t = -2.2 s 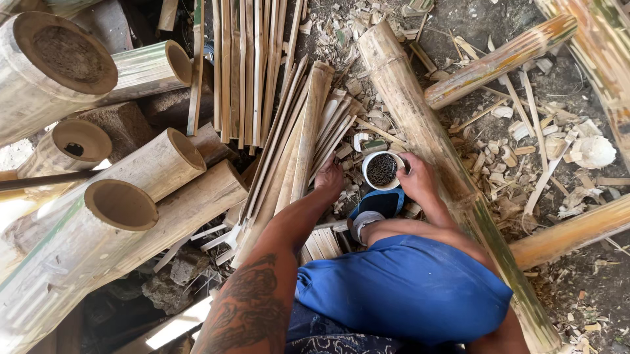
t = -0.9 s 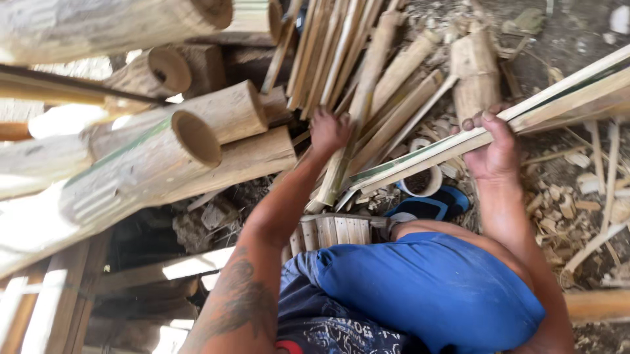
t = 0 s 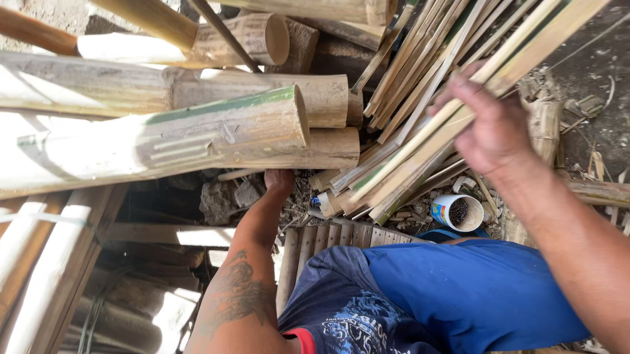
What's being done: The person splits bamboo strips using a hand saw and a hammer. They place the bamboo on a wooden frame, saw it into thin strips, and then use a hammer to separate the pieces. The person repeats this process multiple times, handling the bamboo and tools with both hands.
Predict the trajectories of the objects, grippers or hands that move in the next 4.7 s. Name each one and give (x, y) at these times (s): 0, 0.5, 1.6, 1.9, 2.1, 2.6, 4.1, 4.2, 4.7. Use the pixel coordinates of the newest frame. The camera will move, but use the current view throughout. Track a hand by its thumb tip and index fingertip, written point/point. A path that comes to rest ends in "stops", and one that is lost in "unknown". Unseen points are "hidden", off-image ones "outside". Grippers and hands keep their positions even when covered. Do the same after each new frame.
bundle of bamboo strips: (463, 106) (482, 86) (556, 103) (570, 106) stops
single bamboo slat: (239, 174) (308, 180) (590, 101) (578, 93) (597, 90) outside (597, 295) (597, 297) (602, 302)
left hand: (288, 166)/(286, 159) (293, 197)/(285, 198) (562, 111)/(589, 90) (569, 94)/(586, 85) (586, 93)/(596, 80) outside (606, 346)/outside outside outside
right hand: (466, 73)/(474, 78) (491, 51)/(479, 78) outside outside outside outside outside outside outside

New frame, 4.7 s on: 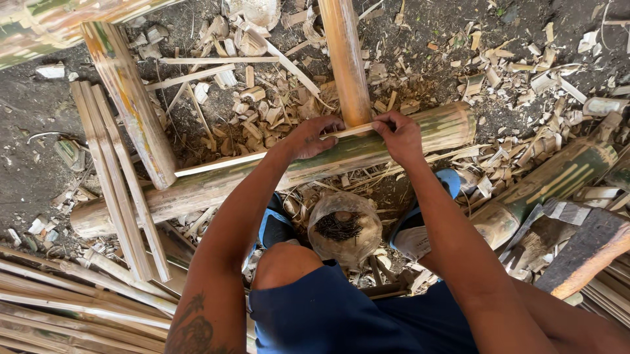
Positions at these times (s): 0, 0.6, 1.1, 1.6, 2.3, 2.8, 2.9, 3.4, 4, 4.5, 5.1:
single bamboo slat: (280, 151) (277, 152) (195, 56) (204, 33) (143, 96) (145, 101) (145, 98) (147, 101) (153, 105) (146, 103) (145, 100)
hand saw with yellow handle: outside outside outside outside outside (195, 38) (205, 42) (194, 35) (176, 26) (169, 19) (244, 44)
left hand: (337, 141)/(342, 127) (337, 139)/(343, 122) (244, 3)/outside outside (163, 34)/(156, 22) (164, 38)/(160, 21) (163, 36)/(159, 19) (164, 41)/(161, 19) (158, 37)/(147, 22) (149, 35)/(143, 21) (151, 32)/(139, 18)
right hand: (374, 123)/(377, 119) (368, 113)/(372, 108) outside outside outside (251, 82)/(239, 62) (262, 92)/(251, 76) (249, 81)/(251, 74) (238, 62)/(235, 57) (242, 57)/(237, 41) (280, 67)/(274, 59)

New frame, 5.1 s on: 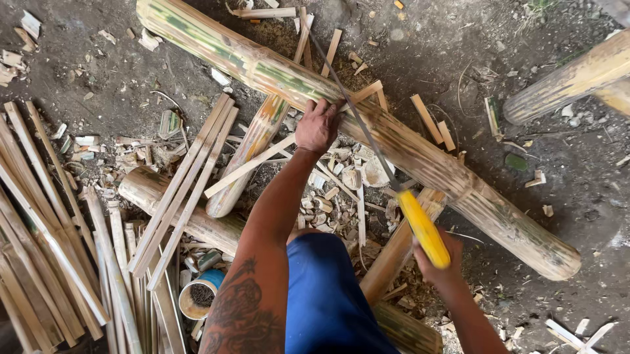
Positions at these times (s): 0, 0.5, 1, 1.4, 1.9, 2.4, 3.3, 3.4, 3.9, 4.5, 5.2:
single bamboo slat: (293, 139) (294, 139) (294, 141) (298, 140) (300, 148) (273, 134) (275, 139) (275, 138) (276, 145) (277, 108) (279, 132)
hand saw with yellow handle: (396, 185) (384, 157) (363, 122) (386, 156) (377, 155) (383, 132) (364, 138) (358, 132) (359, 122) (365, 149) (365, 152)
left hand: (343, 114)/(344, 100) (343, 115)/(345, 101) (346, 116)/(347, 102) (346, 114)/(349, 99) (343, 125)/(334, 111) (332, 111)/(324, 111) (337, 102)/(321, 104) (335, 100)/(319, 102) (334, 104)/(318, 105) (216, 122)/(222, 117) (325, 103)/(322, 87)
right hand: (406, 221)/(406, 212) (402, 203)/(403, 196) (383, 181)/(384, 178) (401, 205)/(404, 197) (396, 196)/(399, 182) (384, 186)/(385, 185) (381, 197)/(383, 195) (376, 194)/(378, 194) (379, 179)/(379, 173) (375, 199)/(379, 192) (377, 203)/(379, 197)

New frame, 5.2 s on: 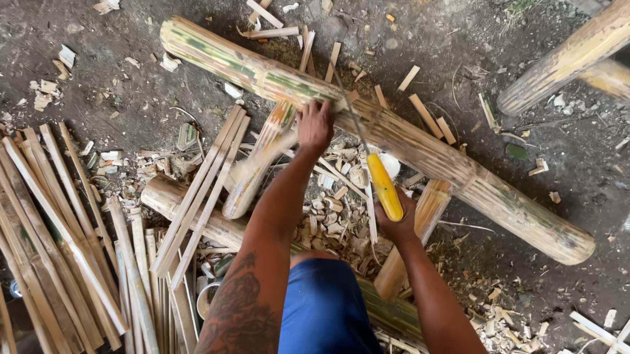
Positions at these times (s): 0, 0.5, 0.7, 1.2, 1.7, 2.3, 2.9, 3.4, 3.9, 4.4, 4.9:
single bamboo slat: (290, 140) (284, 143) (284, 139) (284, 142) (285, 144) (304, 134) (331, 104) (326, 105) (309, 97) (322, 103) (321, 114)
hand saw with yellow handle: (369, 152) (378, 148) (372, 149) (389, 178) (366, 126) (362, 138) (355, 135) (358, 153) (371, 158) (364, 160) (419, 110)
left hand: (332, 114)/(329, 100) (337, 115)/(324, 108) (340, 108)/(323, 108) (341, 109)/(321, 107) (342, 112)/(324, 109) (295, 145)/(291, 141) (334, 98)/(323, 100) (325, 98)/(320, 99) (317, 93)/(310, 94) (322, 94)/(306, 107) (314, 119)/(321, 122)
right hand: (381, 200)/(383, 195) (382, 199)/(382, 193) (387, 201)/(387, 193) (402, 211)/(402, 196) (381, 172)/(382, 173) (375, 180)/(377, 172) (371, 190)/(372, 187) (374, 187)/(373, 186) (386, 208)/(388, 207) (377, 196)/(378, 195) (398, 146)/(410, 141)

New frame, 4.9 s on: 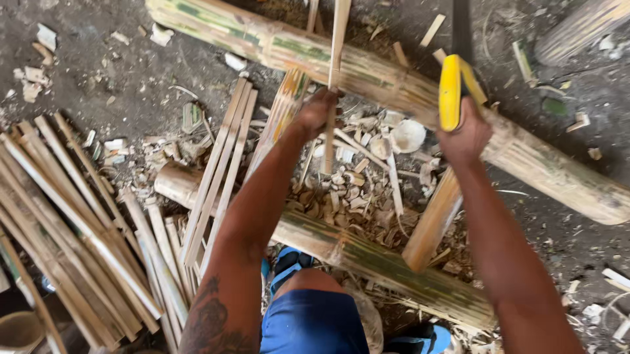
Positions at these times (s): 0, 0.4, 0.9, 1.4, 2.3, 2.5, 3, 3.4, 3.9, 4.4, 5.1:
single bamboo slat: (335, 84) (295, 159) (315, 206) (320, 221) hidden hidden hidden (344, 233) stops
hand saw with yellow handle: (459, 69) (463, 146) stops
claw hammer: hidden hidden hidden hidden outside outside outside outside (363, 280) (347, 246) (345, 250)
left hand: (332, 91)/(339, 94) (330, 181)/(325, 176) (297, 245)/(297, 241) (305, 219)/(304, 212) outside outside outside (403, 314)/(403, 306) (352, 312)/(350, 310) (307, 271)/(323, 264) (279, 214)/(277, 213)
right hand: (432, 114)/(446, 106) (356, 213)/(362, 188) (352, 247)/(348, 233) (371, 269)/(375, 244) outside outside outside outside (367, 275)/(365, 255) (356, 245)/(352, 229) (355, 247)/(354, 232)

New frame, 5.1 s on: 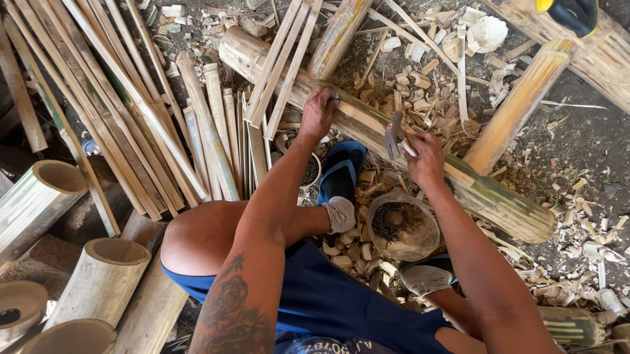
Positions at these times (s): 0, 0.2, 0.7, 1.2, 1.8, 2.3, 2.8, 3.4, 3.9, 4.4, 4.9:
single bamboo slat: (396, 139) (396, 138) (393, 141) (393, 141) (400, 149) (405, 152) (405, 152) (400, 150) stops
claw hammer: (402, 144) (408, 136) (367, 111) (352, 120) (429, 148) (462, 181) (488, 189) (448, 180) (423, 171) (448, 172) (413, 172)
left hand: (336, 101)/(335, 99) (336, 103)/(336, 99) (333, 106)/(333, 101) (333, 107)/(333, 100) (341, 109)/(338, 104) (406, 244)/(399, 241) (412, 235)/(423, 232) (396, 145)/(398, 141) stops
right hand: (405, 153)/(407, 137) (406, 145)/(403, 137) (374, 142)/(383, 114) (364, 163)/(367, 126) (407, 175)/(420, 158) (449, 203)/(463, 187) (456, 211)/(468, 199) (438, 202)/(441, 189) (423, 202)/(425, 189) (427, 200)/(431, 187) (424, 201)/(427, 193)

